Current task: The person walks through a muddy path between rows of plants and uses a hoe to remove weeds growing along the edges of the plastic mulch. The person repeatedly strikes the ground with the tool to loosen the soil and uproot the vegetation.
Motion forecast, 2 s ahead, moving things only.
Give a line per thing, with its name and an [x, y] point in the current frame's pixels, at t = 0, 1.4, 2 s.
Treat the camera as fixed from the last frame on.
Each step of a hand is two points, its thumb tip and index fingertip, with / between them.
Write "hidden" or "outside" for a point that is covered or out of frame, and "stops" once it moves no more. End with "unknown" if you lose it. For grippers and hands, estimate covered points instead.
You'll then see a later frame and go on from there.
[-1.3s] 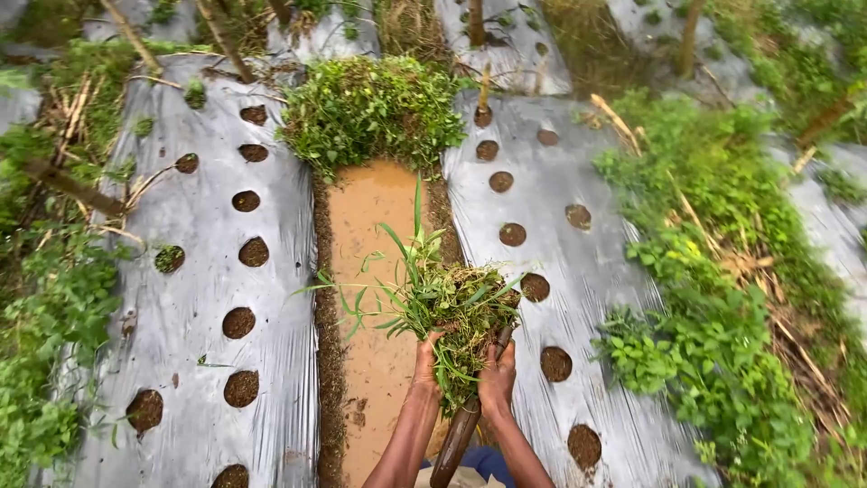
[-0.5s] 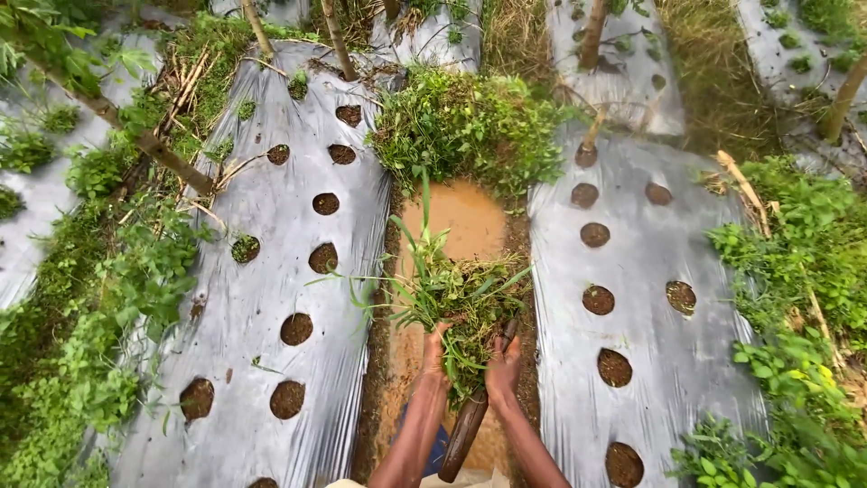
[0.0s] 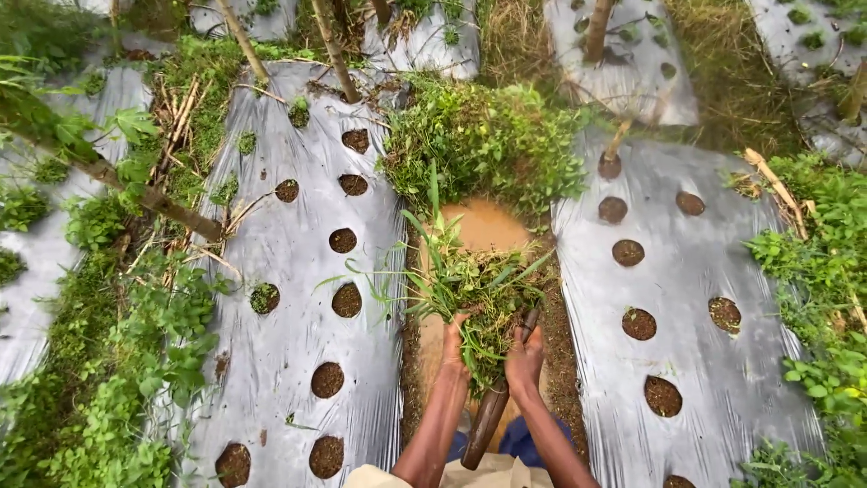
small hand hoe with wooden handle: [505, 371] [540, 151] [509, 68]
bundle of green weeds and grass: [481, 294] [520, 114] [501, 46]
left hand: [463, 320]/[463, 319] [502, 140]/[499, 151] [487, 60]/[486, 74]
right hand: [521, 328]/[515, 334] [549, 121]/[551, 127] [517, 46]/[527, 59]

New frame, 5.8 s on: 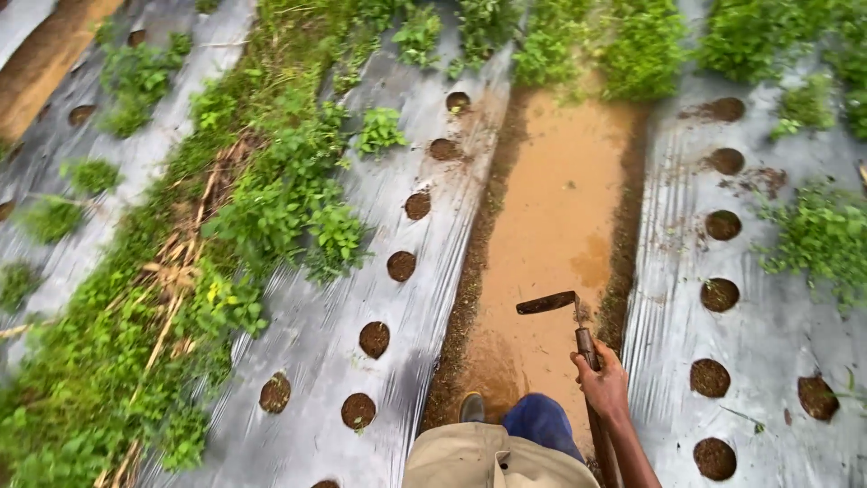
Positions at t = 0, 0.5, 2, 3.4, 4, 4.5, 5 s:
small hand hoe with wooden handle: [588, 355] [702, 315] [693, 89] [705, 78] [657, 98] [638, 103] [637, 106]
right hand: [575, 356]/[588, 341] [693, 307]/[705, 305] [678, 88]/[692, 90] [705, 74]/[703, 77] [657, 94]/[656, 96] [637, 100]/[637, 103] [635, 104]/[638, 106]

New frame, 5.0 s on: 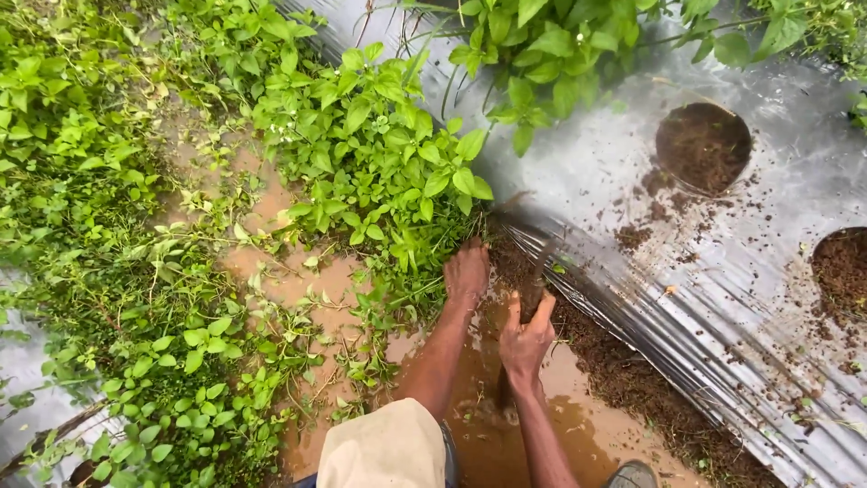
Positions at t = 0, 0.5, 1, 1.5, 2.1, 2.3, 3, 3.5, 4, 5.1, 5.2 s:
small hand hoe with wooden handle: [527, 301] [523, 302] [511, 298] [510, 286] [511, 288] [515, 289] [520, 293] [521, 310] [524, 310] [529, 299] [537, 297]
right hand: [517, 301]/[525, 296] [517, 304]/[525, 295] [496, 309]/[527, 298] [502, 294]/[507, 292] [500, 295]/[499, 296] [506, 296]/[509, 300] [514, 302]/[513, 301] [510, 315]/[506, 311] [516, 307]/[515, 306] [513, 303]/[509, 307] [521, 293]/[516, 295]

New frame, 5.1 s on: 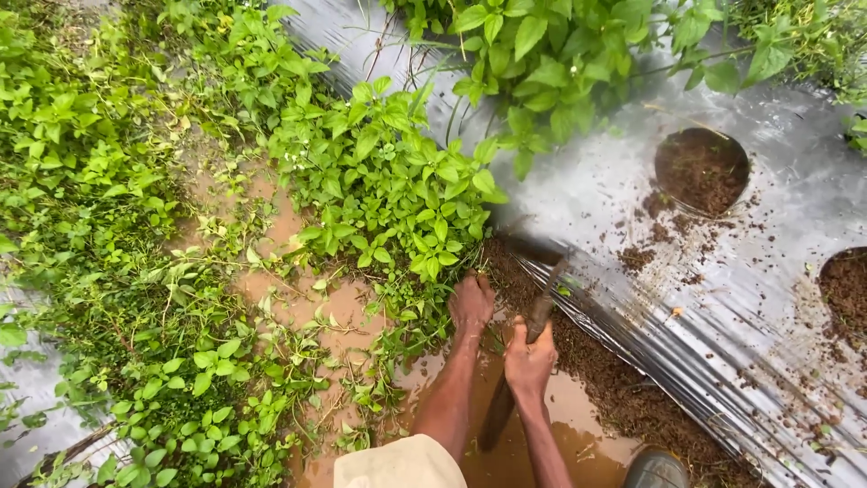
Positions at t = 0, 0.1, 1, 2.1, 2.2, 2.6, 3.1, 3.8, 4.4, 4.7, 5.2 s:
small hand hoe with wooden handle: [536, 321] [544, 319] [535, 329] [526, 336] [538, 334] [542, 336] [531, 336] [537, 331] [512, 340] [514, 333] [523, 327]
left hand: [485, 280]/[478, 280] [484, 279]/[478, 278] [486, 283]/[478, 287] [481, 282]/[470, 296] [482, 282]/[469, 296] [482, 282]/[466, 296] [481, 279]/[468, 296] [484, 282]/[470, 307] [472, 289]/[458, 306] [449, 299]/[432, 300] [492, 266]/[507, 247]
right hand: [520, 325]/[516, 329] [528, 315]/[523, 317] [527, 322]/[520, 323] [515, 336]/[511, 332] [528, 333]/[524, 326] [528, 335]/[526, 328] [520, 333]/[518, 333] [526, 331]/[523, 333] [504, 338]/[504, 328] [504, 326]/[497, 332] [514, 326]/[506, 329]

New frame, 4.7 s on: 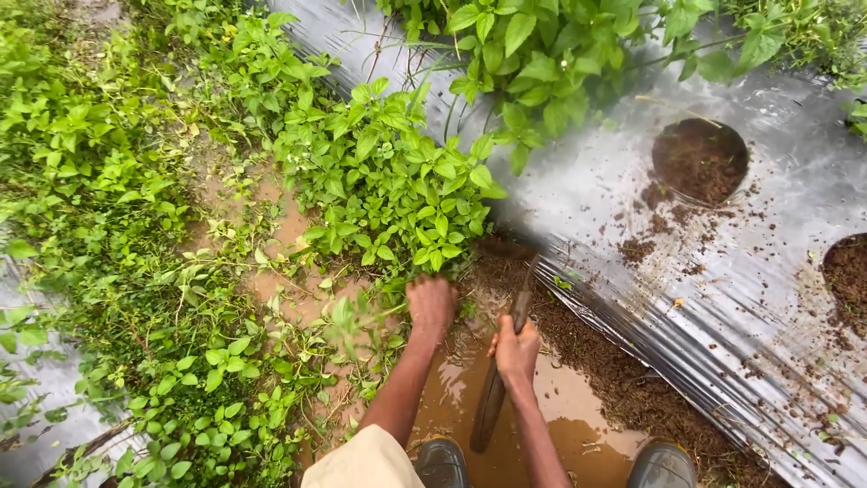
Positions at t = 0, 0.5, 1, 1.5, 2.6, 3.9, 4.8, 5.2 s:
small hand hoe with wooden handle: [515, 325] [524, 319] [508, 309] [518, 294] [506, 301] [515, 294] [514, 299] [511, 305]
left hand: [452, 293]/[436, 295] [493, 260]/[507, 241] [491, 266]/[492, 255] [455, 257]/[461, 253] [464, 280]/[465, 273] [469, 270]/[474, 273] [471, 270]/[471, 275] [480, 263]/[469, 275]
right hand: [505, 318]/[499, 324] [515, 318]/[508, 321] [498, 304]/[491, 309] [504, 287]/[501, 294] [494, 308]/[493, 309] [505, 293]/[505, 293] [499, 305]/[503, 302] [496, 309]/[495, 304]

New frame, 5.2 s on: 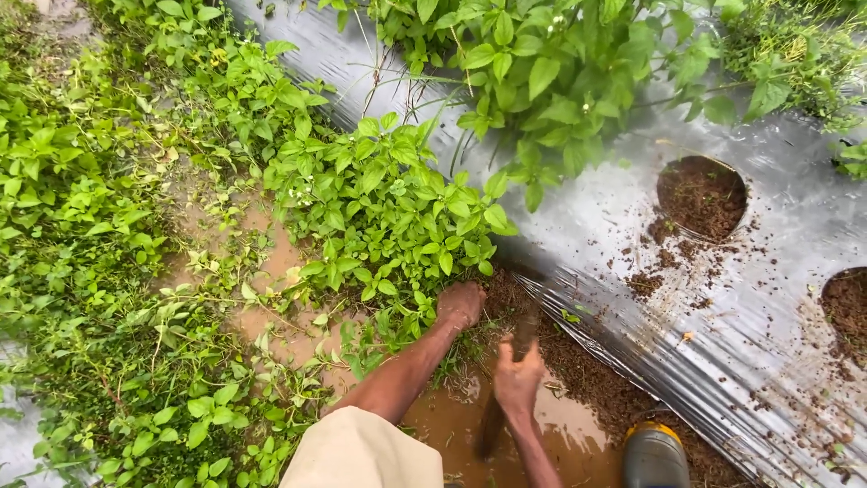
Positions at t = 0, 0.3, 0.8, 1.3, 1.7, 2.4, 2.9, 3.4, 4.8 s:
small hand hoe with wooden handle: [520, 342] [524, 347] [516, 358] [504, 373] [516, 374] [506, 376] [496, 379] [486, 387] [487, 386]
left hand: [483, 296]/[472, 309] [466, 305]/[466, 317] [452, 323]/[454, 319] [443, 333]/[436, 331] [481, 327]/[462, 298] [465, 324]/[461, 323] [450, 332]/[450, 341] [439, 324]/[430, 339] [419, 339]/[417, 339]
right hand: [506, 347]/[503, 340] [513, 343]/[512, 344] [507, 348]/[503, 345] [499, 360]/[491, 361] [509, 366]/[506, 365] [498, 365]/[496, 364] [489, 368]/[485, 369] [481, 376]/[471, 379] [486, 369]/[481, 378]

